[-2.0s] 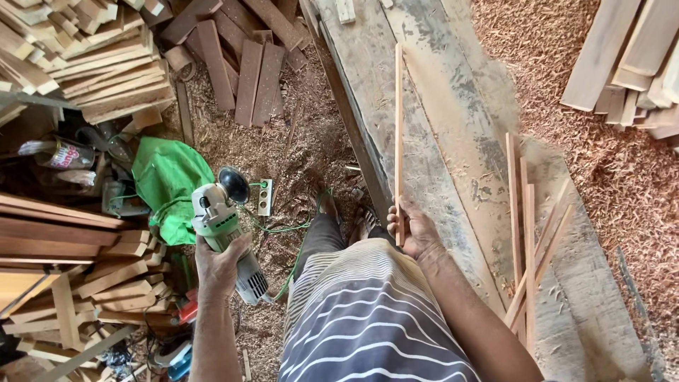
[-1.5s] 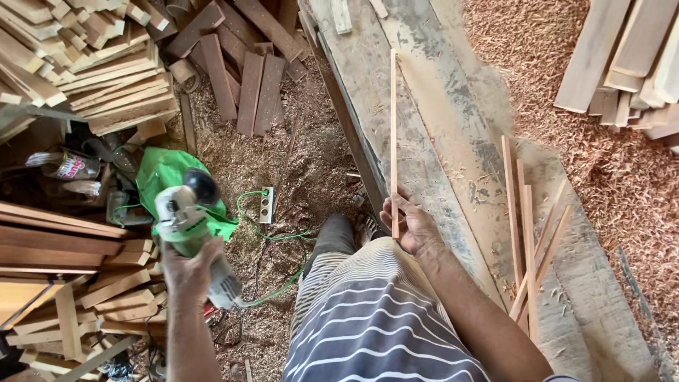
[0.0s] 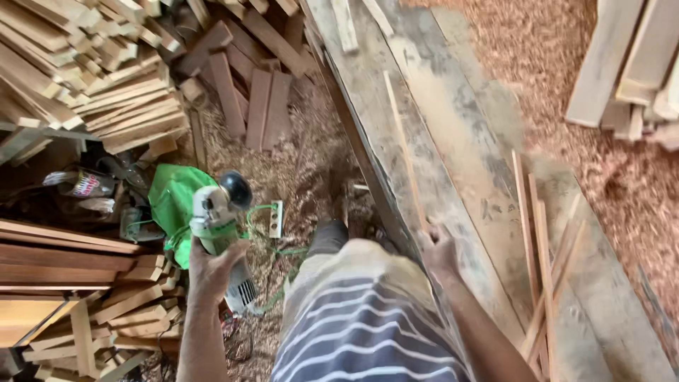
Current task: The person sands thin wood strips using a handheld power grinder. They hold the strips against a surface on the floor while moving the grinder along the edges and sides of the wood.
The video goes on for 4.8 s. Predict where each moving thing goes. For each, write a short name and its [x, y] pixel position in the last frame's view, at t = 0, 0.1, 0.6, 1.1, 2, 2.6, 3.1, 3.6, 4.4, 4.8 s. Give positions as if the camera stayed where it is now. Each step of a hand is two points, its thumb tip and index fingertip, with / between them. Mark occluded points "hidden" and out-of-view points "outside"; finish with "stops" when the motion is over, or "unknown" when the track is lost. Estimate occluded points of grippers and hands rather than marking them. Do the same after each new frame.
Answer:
green and grey angle grinder: [223, 240] [220, 243] [229, 139] [239, 104] [320, 105] [311, 72] [326, 55] [295, 36] [302, 75] [328, 56]
thin wood strip: [405, 152] [409, 166] [393, 135] [390, 138] [392, 134] [392, 134] [389, 149] [379, 176] [394, 150] [394, 152]
left hand: [247, 245]/[220, 230] [249, 242]/[221, 227] [252, 151]/[229, 136] [261, 116]/[244, 104] [348, 115]/[326, 93] [327, 80]/[310, 67] [330, 68]/[320, 50] [311, 48]/[294, 26] [315, 89]/[297, 69] [332, 71]/[323, 53]
right hand: [419, 234]/[422, 227] [427, 234]/[431, 228] [421, 208]/[423, 205] [419, 208]/[425, 203] [337, 185]/[332, 188] [418, 218]/[429, 216] [429, 232]/[432, 230] [430, 247]/[429, 246] [431, 232]/[435, 236] [434, 237]/[436, 241]

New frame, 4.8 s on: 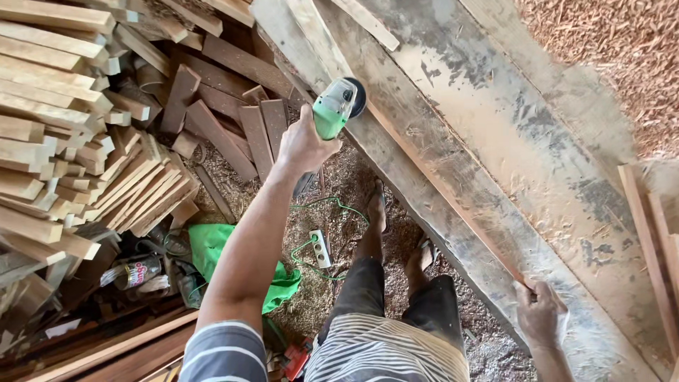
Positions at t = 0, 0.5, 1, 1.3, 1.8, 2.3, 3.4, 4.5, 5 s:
green and grey angle grinder: [326, 125] [298, 155] [306, 144] [317, 122] [333, 130] [310, 140] [299, 145] [348, 149] [405, 219]
thin wood strip: [440, 186] [438, 212] [439, 189] [431, 186] [434, 185] [417, 128] [427, 204] [420, 172] [418, 171]
left hand: [338, 146]/[317, 122] [321, 164]/[287, 139] [325, 159]/[298, 138] [330, 138]/[308, 115] [342, 147]/[326, 120] [325, 160]/[307, 134] [317, 156]/[289, 140] [352, 171]/[338, 137] [407, 237]/[396, 205]
right hand: [522, 284]/[525, 288] [520, 303]/[524, 305] [514, 291]/[516, 290] [512, 292]/[517, 291] [510, 290]/[513, 290] [488, 230]/[490, 233] [499, 288]/[498, 277] [498, 265]/[494, 243] [486, 260]/[485, 245]

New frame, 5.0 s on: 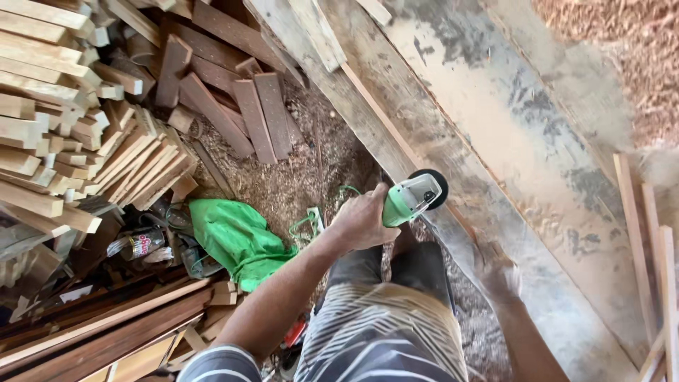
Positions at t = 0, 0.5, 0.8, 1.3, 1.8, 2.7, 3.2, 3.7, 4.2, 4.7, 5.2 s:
green and grey angle grinder: [390, 210] [313, 102] [339, 136] [359, 194] [298, 112] [331, 93] [380, 167] [346, 147] [376, 161] [404, 206] [363, 222]
thin wood strip: [412, 157] [416, 156] [414, 156] [425, 158] [359, 42] [375, 69] [381, 78] [364, 60] [377, 69] [382, 87] [385, 72]
left hand: [391, 228]/[383, 196] [322, 125]/[303, 92] [341, 161]/[328, 125] [369, 221]/[354, 187] [312, 130]/[290, 109] [338, 108]/[324, 84] [376, 184]/[374, 149] [353, 165]/[337, 137] [381, 180]/[368, 145] [403, 223]/[400, 184] [369, 244]/[362, 216]
right hand: [474, 248]/[474, 233] [485, 252]/[482, 231] [483, 253]/[477, 233] [477, 247]/[480, 237] [420, 143]/[424, 130] [451, 184]/[456, 181] [449, 178]/[454, 176] [372, 50]/[399, 52] [379, 68]/[371, 70] [379, 69]/[374, 69] [396, 88]/[402, 92]

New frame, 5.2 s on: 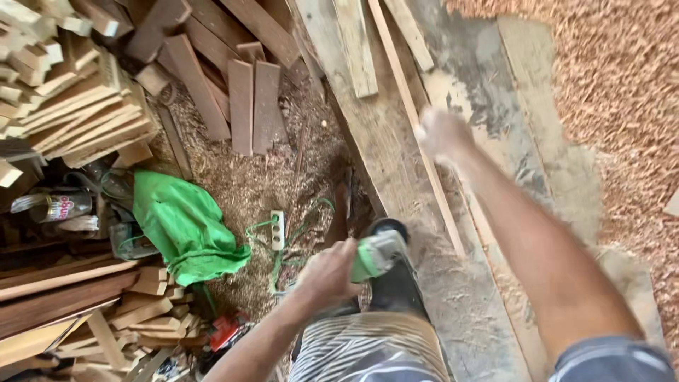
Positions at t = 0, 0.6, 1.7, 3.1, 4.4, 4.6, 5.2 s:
green and grey angle grinder: [358, 264] [317, 191] [355, 224] [343, 37] [354, 32] [361, 50] [347, 35]
thin wood strip: [415, 121] [408, 202] [404, 189] [402, 111] [397, 109] [403, 107] [401, 101]
left hand: [360, 289]/[357, 257] [336, 210]/[310, 186] [368, 253]/[351, 214] [349, 62]/[331, 28] [376, 64]/[347, 33] [366, 77]/[352, 36] [351, 69]/[335, 26]
right hand: [419, 138]/[423, 143] [429, 245]/[424, 256] [429, 245]/[430, 254] [454, 242]/[455, 238] stops

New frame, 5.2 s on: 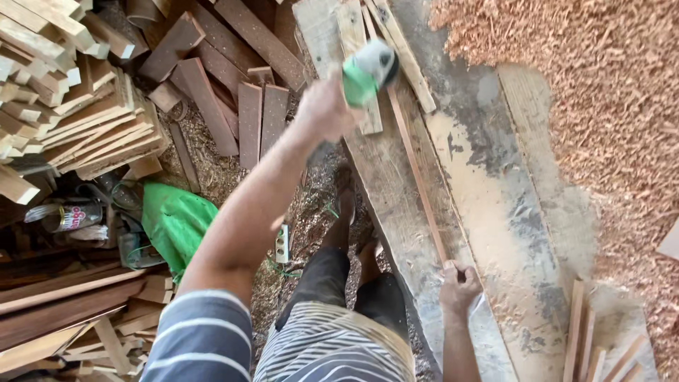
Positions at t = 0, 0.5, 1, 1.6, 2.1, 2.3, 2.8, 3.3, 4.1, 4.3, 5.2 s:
green and grey angle grinder: [354, 88] [379, 175] [397, 252] [385, 224] [405, 274] [412, 299] [338, 271] [313, 228] [303, 218] [313, 192] [367, 252]
thin wood strip: [404, 135] [406, 142] [411, 157] [405, 138] [411, 162] [410, 161] [427, 182] [389, 218] [403, 239] [395, 225] [392, 223]
left hand: [358, 119]/[343, 78] [379, 200]/[370, 165] [395, 281]/[391, 243] [386, 248]/[378, 208] [400, 292]/[403, 254] [404, 311]/[412, 278] [341, 301]/[337, 266] [328, 251]/[305, 227] [322, 240]/[297, 214] [326, 215]/[307, 190] [359, 271]/[363, 241]
right hand: [453, 268]/[451, 269] [451, 265]/[452, 265] [461, 259]/[461, 259] [394, 149]/[413, 150] [398, 143]/[408, 144] [403, 144]/[407, 147] [420, 208]/[425, 204] [404, 278]/[399, 293] [435, 341]/[426, 346] [428, 322]/[420, 334] [427, 318]/[422, 323]

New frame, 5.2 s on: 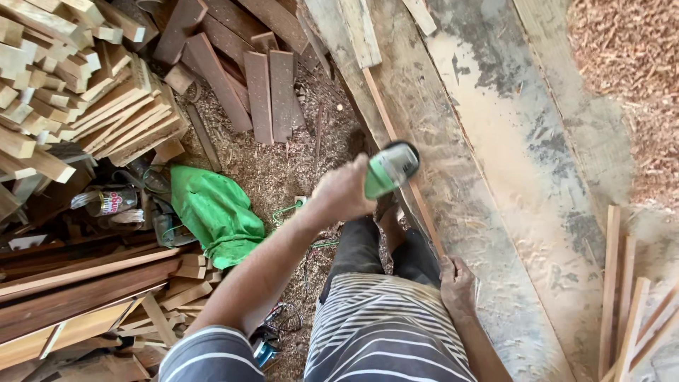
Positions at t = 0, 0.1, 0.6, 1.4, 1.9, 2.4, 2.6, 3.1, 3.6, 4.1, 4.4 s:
green and grey angle grinder: [372, 180] [382, 201] [350, 117] [383, 173] [408, 243] [331, 173] [315, 131] [346, 55] [375, 101] [396, 179] [361, 107]
thin wood strip: [404, 167] [404, 164] [427, 173] [429, 179] [432, 181] [415, 100] [394, 40] [405, 68] [410, 76] stops
left hand: [366, 200]/[368, 170] [374, 217]/[376, 186] [360, 143]/[344, 107] [379, 197]/[379, 160] [405, 268]/[405, 228] [349, 196]/[324, 170] [328, 156]/[310, 129] [354, 81]/[339, 51] [374, 124]/[367, 93] [397, 205]/[393, 165] [368, 135]/[353, 103]
right hand: [446, 259]/[442, 265] [447, 260]/[443, 267] [464, 279]/[459, 284] [462, 277]/[457, 283] [460, 276]/[457, 282] [450, 194]/[458, 195] [429, 146]/[436, 143] [454, 213]/[462, 207] [456, 201]/[461, 200] [479, 184]/[483, 184] [518, 134]/[512, 147]

